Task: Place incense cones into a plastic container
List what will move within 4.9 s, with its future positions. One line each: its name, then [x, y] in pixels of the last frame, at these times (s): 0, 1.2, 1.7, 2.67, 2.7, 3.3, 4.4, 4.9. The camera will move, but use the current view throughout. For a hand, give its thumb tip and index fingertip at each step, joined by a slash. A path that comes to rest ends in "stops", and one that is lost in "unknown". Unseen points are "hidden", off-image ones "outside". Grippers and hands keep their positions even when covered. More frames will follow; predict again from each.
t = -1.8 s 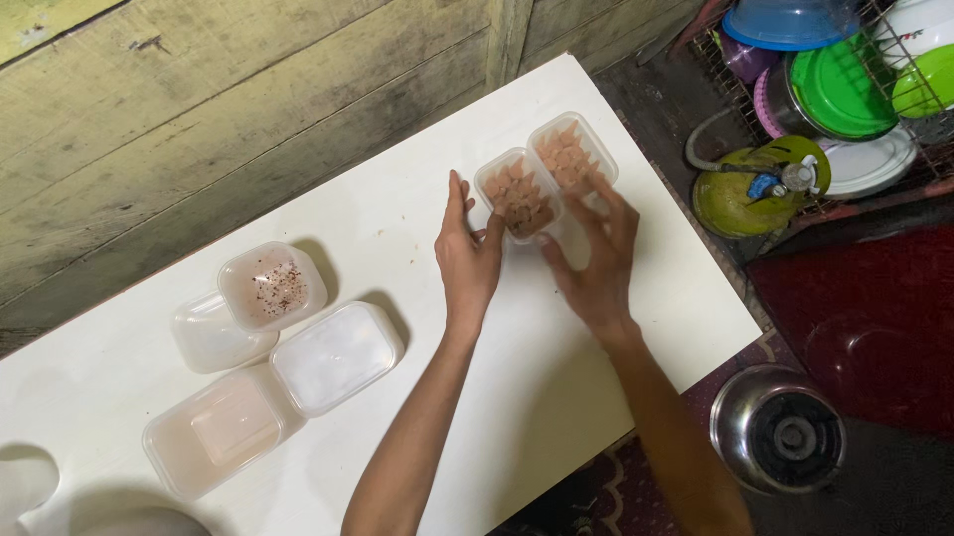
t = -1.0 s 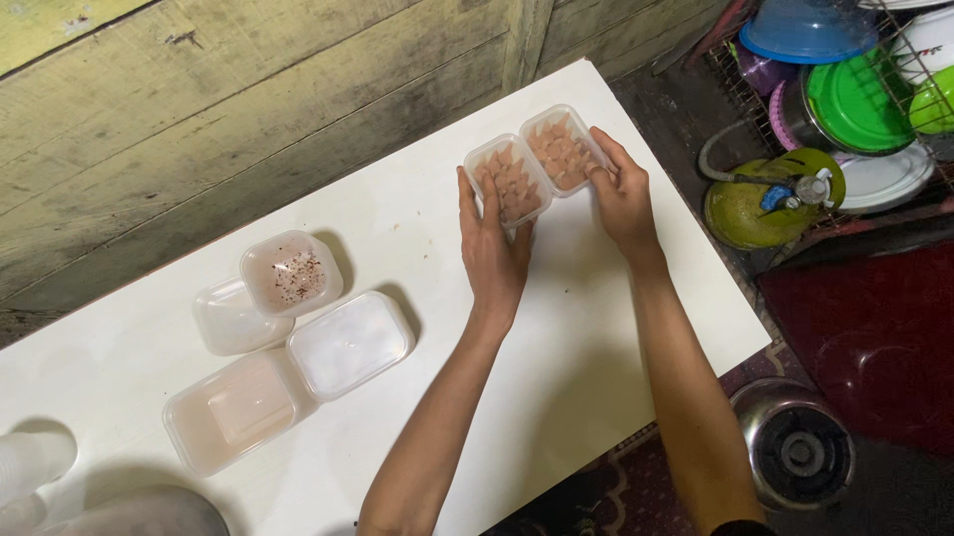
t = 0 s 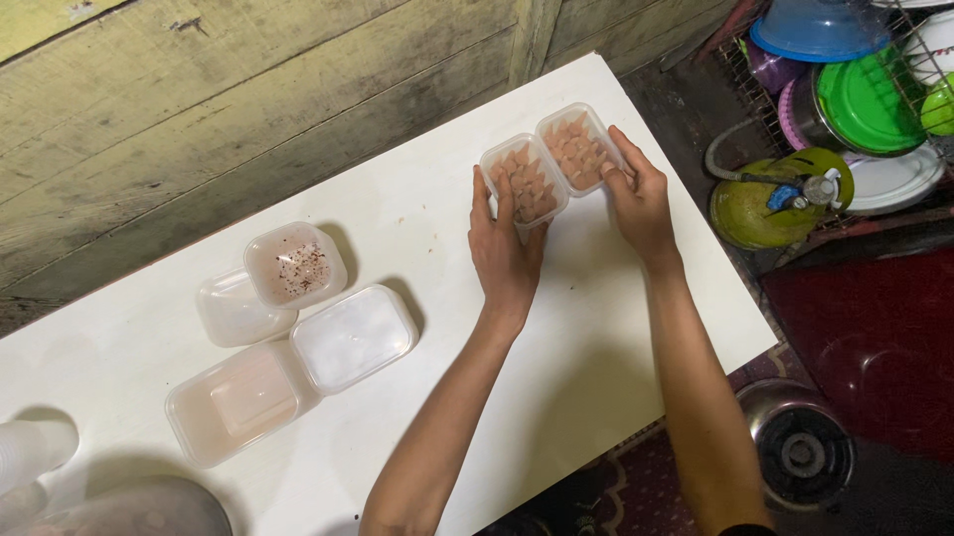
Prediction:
clear plastic container being filled: [236, 402] [236, 402] [232, 411] [265, 525] outside outside [377, 482] [361, 504]
left hand: [542, 220]/[500, 170] [403, 382]/[285, 320] [112, 458]/[93, 392] outside outside outside [367, 522]/[320, 456] outside/[282, 497]
right hand: [606, 164]/[611, 128] [461, 255]/[471, 173] [269, 457]/[232, 345] outside/[183, 511] outside/[183, 535] outside [395, 518]/[388, 434] outside/[393, 432]

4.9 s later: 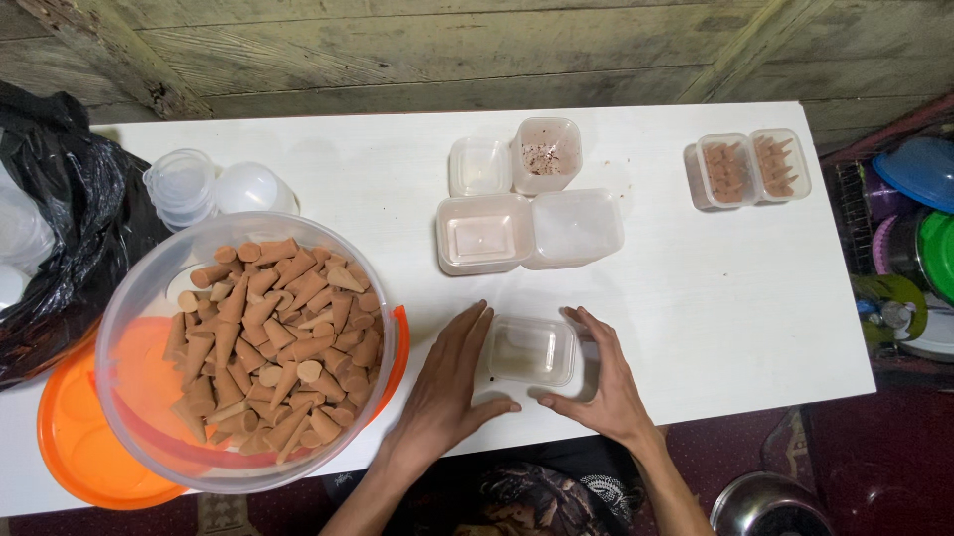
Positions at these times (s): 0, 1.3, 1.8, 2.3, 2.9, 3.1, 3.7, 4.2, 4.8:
brown incense cone: hidden hidden hidden hidden [311, 297] [307, 322] [288, 370] [322, 396] [433, 439]
left hand: [521, 407]/[490, 314] [162, 334]/[167, 306] [160, 344]/[197, 287] [139, 379]/[151, 391] [190, 367]/[180, 369] [150, 357]/[234, 278] [196, 338]/[213, 298] [227, 343]/[225, 308] [177, 373]/[163, 359]
right hand: [537, 400]/[579, 309] [348, 310]/[343, 324] [347, 322]/[334, 320] [338, 311]/[343, 316] [326, 317]/[332, 303] [326, 334]/[320, 316] [315, 384]/[321, 362] [362, 420]/[356, 389] [480, 471]/[472, 447]

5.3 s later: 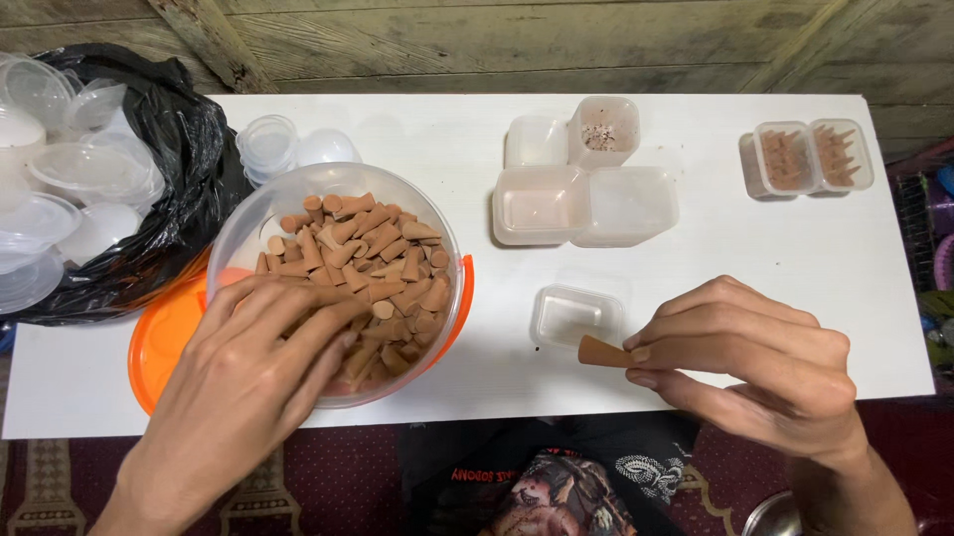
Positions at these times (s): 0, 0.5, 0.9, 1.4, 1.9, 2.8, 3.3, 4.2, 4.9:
brown incense cone: [604, 353] [580, 311] [598, 300] [638, 291] [656, 292] hidden hidden hidden hidden
left hand: [353, 343]/[365, 307] [372, 344]/[416, 305] [369, 358]/[396, 332] [415, 344]/[429, 321] [600, 395]/[600, 382] [560, 313]/[565, 313] [579, 359]/[566, 283] [545, 299]/[549, 297] [548, 300]/[549, 296]
right hand: [637, 369]/[643, 351] [616, 334]/[631, 313] [631, 326]/[646, 304] [650, 318]/[670, 300] [656, 322]/[666, 305] [588, 317]/[581, 313] [578, 310]/[570, 308] [573, 335]/[566, 341] [573, 306]/[567, 300]

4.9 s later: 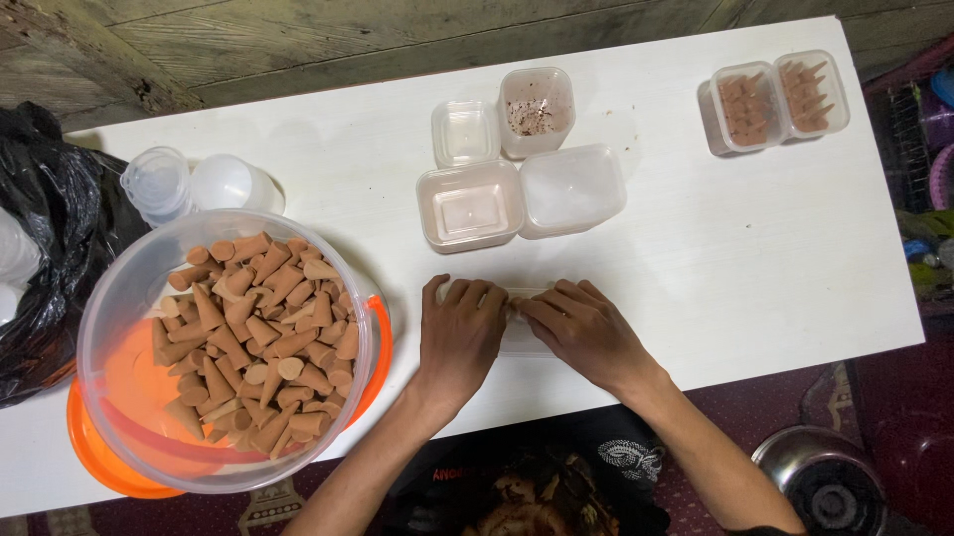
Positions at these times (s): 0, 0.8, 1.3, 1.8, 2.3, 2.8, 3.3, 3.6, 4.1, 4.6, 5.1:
light tan incense cone: hidden hidden hidden hidden [310, 277] [287, 282] [278, 276] [273, 273] [300, 270] [353, 308] [456, 316]
brown incense cone: hidden hidden hidden hidden hidden hidden hidden hidden hidden [248, 374] [394, 416]
left hand: [501, 305]/[503, 300] [501, 313]/[501, 282] [500, 308]/[502, 283] [507, 349]/[497, 296] [189, 447]/[164, 434] [234, 385]/[230, 330] [242, 299]/[263, 273] [252, 306]/[275, 271] [245, 309]/[274, 282] [252, 380]/[244, 363] [382, 413]/[388, 395]
right hand: [524, 312]/[517, 307] [528, 306]/[526, 303] [524, 306]/[520, 308] [532, 309]/[529, 303] [531, 306]/[530, 291] [317, 302]/[313, 284] [326, 260]/[348, 288] [295, 265]/[327, 260] [321, 249]/[317, 247] [381, 310]/[372, 299] [498, 313]/[471, 297]

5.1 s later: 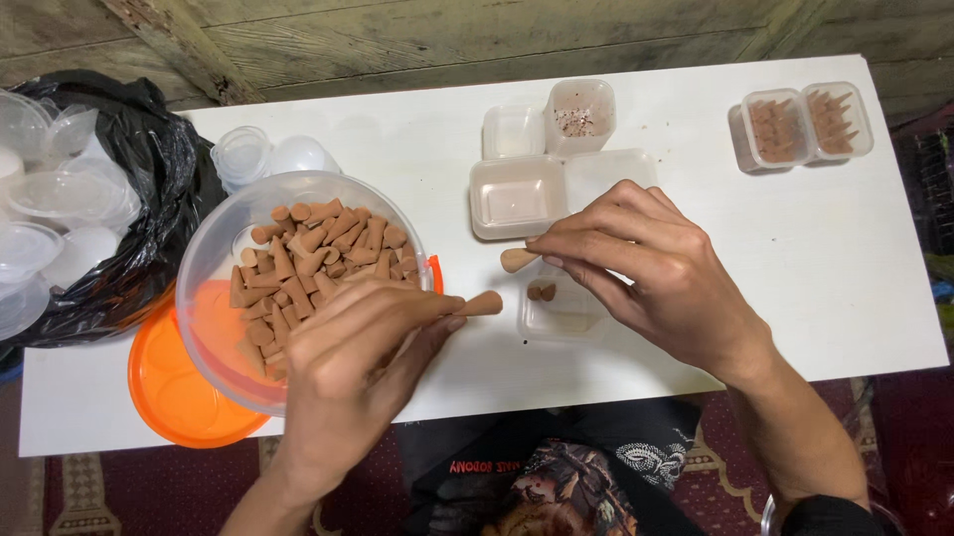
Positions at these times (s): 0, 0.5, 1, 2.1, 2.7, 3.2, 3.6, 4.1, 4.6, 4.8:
light tan incense cone: [517, 259] [585, 268] [599, 287] hidden hidden [573, 294] stops
brown incense cone: [480, 305] [570, 310] hidden hidden hidden [560, 294] stops
left hand: [458, 320]/[464, 307] [556, 320]/[573, 307] [564, 294]/[558, 294] [560, 296]/[562, 291] [561, 296]/[563, 290] [558, 334]/[565, 314] [360, 380]/[346, 374] [225, 330]/[207, 330] [255, 320]/[243, 291] [218, 301]/[230, 276]
right hand: [554, 258]/[533, 240] [612, 275]/[607, 260] [612, 289]/[608, 286] [585, 297]/[585, 296] [586, 296]/[585, 298] [616, 287]/[604, 273] [660, 241]/[666, 220] [471, 218]/[475, 209] [383, 232]/[342, 233] [364, 234]/[357, 234]

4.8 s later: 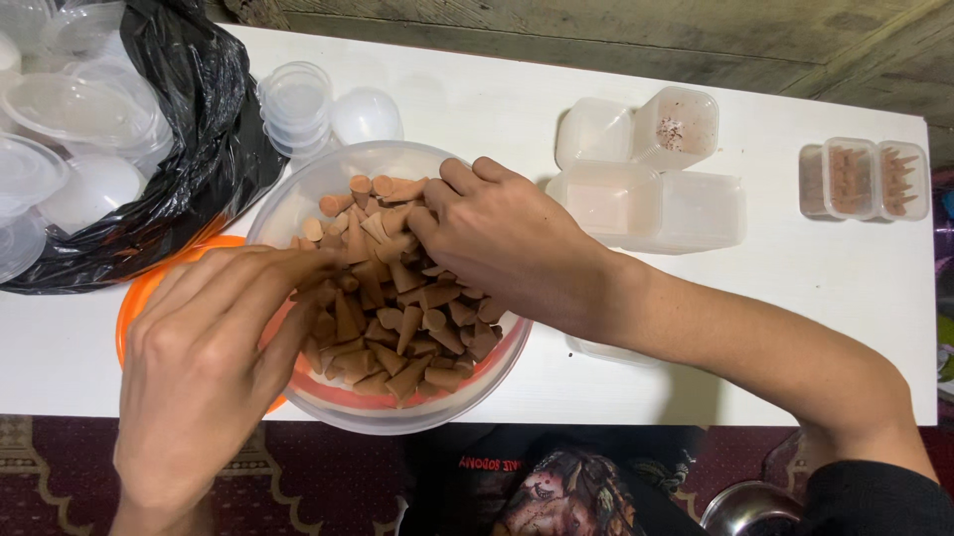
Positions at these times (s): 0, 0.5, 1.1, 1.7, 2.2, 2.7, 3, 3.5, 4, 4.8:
brown incense cone: hidden hidden [449, 227] [467, 247] [521, 265] [488, 240] [488, 240] [485, 244] [527, 251] [727, 377]
brown incense cone: hidden hidden hidden hidden hidden hidden hidden hidden [471, 226] [666, 432]
left hand: [308, 290]/[327, 261] [318, 218]/[348, 193] [300, 226]/[324, 254] [357, 256]/[347, 212] [382, 261]/[375, 244] [373, 244]/[367, 198] [446, 207]/[408, 209] [418, 209]/[422, 222] [479, 233]/[458, 222] [646, 398]/[650, 387]
right hand: [457, 225]/[448, 223] [454, 223]/[469, 247] [477, 246]/[466, 238] [488, 242]/[467, 239] [554, 262]/[538, 257] [505, 247]/[512, 241] [500, 243]/[519, 243] [509, 242]/[506, 238] [560, 261]/[553, 249] [761, 348]/[738, 329]

